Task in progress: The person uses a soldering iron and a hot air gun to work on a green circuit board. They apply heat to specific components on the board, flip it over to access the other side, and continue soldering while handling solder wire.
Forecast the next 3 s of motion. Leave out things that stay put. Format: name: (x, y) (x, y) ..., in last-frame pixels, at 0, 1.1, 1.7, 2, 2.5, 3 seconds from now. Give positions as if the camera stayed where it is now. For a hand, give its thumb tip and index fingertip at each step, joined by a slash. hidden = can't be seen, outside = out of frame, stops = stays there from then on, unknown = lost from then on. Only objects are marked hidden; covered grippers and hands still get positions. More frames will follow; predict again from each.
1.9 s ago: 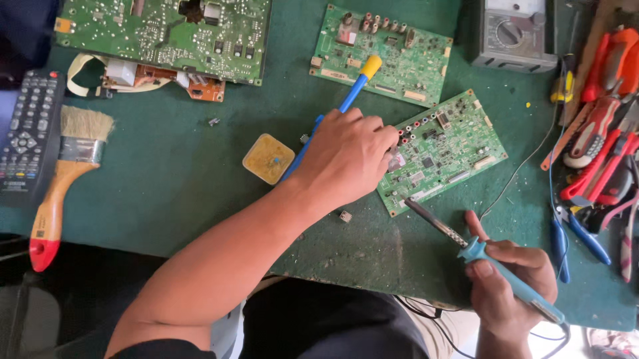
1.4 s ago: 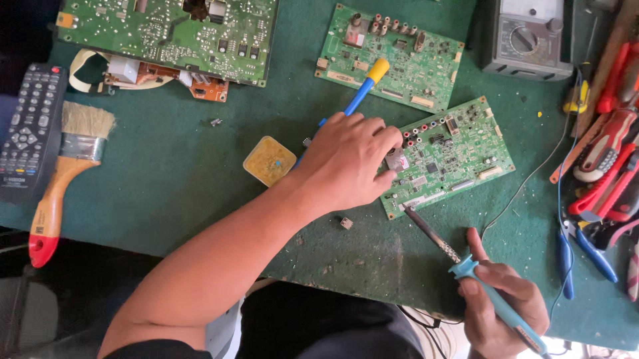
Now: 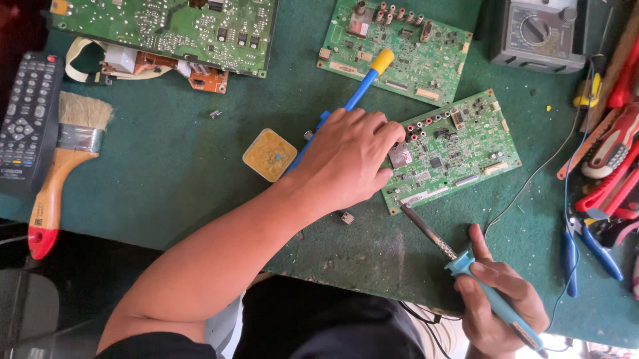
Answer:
light blue soldering iron: (467, 269) outside (573, 303) (479, 279) (460, 275) (459, 275)
right hand: (467, 281)/(476, 271) outside (591, 316)/(600, 315) (483, 289)/(493, 285) (466, 285)/(474, 275) (463, 285)/(472, 276)

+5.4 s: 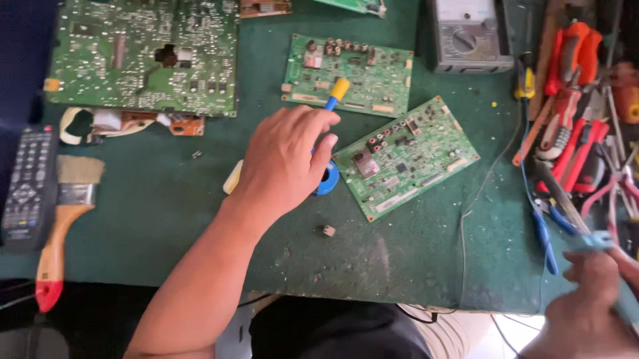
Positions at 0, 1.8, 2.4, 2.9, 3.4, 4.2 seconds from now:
light blue soldering iron: (597, 244) (594, 352) (569, 288) (434, 265) stops
blue and yellow desoldering pump: (329, 107) outside (385, 271) (280, 206) (302, 193) (317, 196)
left hand: (332, 144)/(331, 127) outside/(393, 337) (385, 327)/(385, 253) (297, 258)/(305, 182) (321, 241)/(325, 168) (345, 240)/(341, 169)
right hand: (601, 260)/(602, 251) outside/(561, 340) (570, 314)/(587, 298) (437, 276)/(449, 267) (433, 274)/(442, 266) (433, 274)/(443, 267)

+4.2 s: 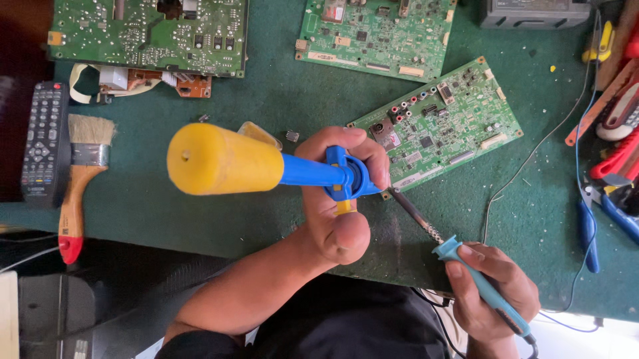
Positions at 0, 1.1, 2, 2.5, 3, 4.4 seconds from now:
light blue soldering iron: (451, 251) (450, 251) (451, 252) (587, 284) (546, 316) (450, 258)
blue and yellow desoldering pump: (324, 175) (332, 173) (347, 178) (396, 197) (456, 347) (324, 169)
left hand: (351, 227)/(356, 143) (360, 227)/(363, 142) (383, 223)/(383, 155) (404, 264)/(398, 206) outside/(446, 322) (358, 223)/(357, 143)
right hand: (454, 262)/(467, 256) (454, 262)/(464, 256) (454, 261)/(463, 256) (622, 327)/(618, 299) outside/(583, 325) (452, 267)/(465, 262)

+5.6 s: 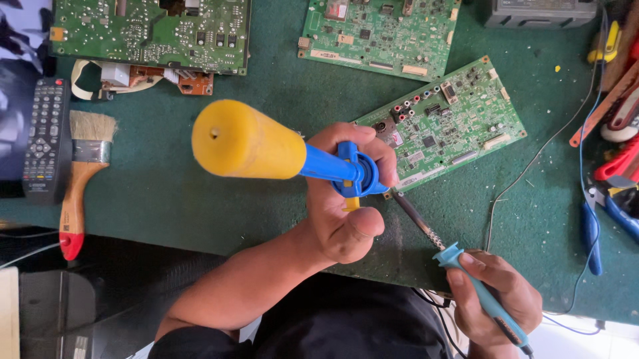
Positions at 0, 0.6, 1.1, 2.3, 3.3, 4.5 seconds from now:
light blue soldering iron: (452, 258) (457, 259) (450, 256) (450, 255) (505, 314) (451, 259)
blue and yellow desoldering pump: (336, 169) (332, 167) (331, 165) (348, 173) (460, 329) (318, 166)
left hand: (369, 224)/(367, 142) (365, 220)/(363, 138) (366, 219)/(361, 139) (386, 227)/(381, 145) outside/(445, 307) (338, 223)/(350, 137)
right hand: (455, 268)/(466, 262) (461, 270)/(472, 263) (456, 266)/(466, 261) (454, 266)/(463, 261) outside/(539, 324) (454, 271)/(467, 263)

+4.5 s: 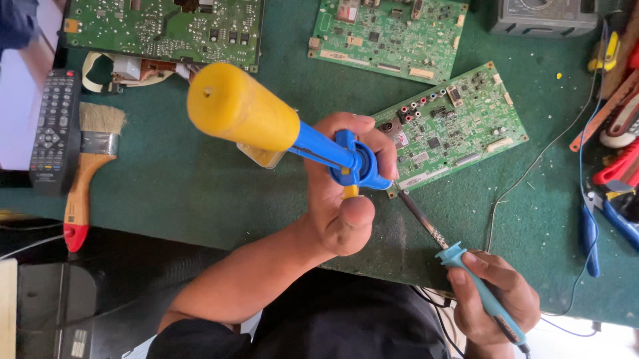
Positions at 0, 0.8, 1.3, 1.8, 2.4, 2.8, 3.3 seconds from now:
light blue soldering iron: (454, 257) (449, 252) (449, 252) (449, 251) outside (533, 315) (465, 257)
blue and yellow desoldering pump: (337, 157) (352, 158) (359, 156) (370, 162) (442, 254) (471, 329) (340, 146)
left hand: (358, 210)/(367, 131) (376, 213)/(380, 135) (384, 211)/(386, 135) (398, 217)/(399, 142) (443, 309)/(418, 235) outside/(464, 299) (317, 184)/(385, 133)
right hand: (457, 268)/(469, 261) (452, 263)/(464, 258) (452, 262)/(464, 258) (451, 262)/(462, 258) outside (572, 337)/(532, 321) (468, 273)/(484, 263)

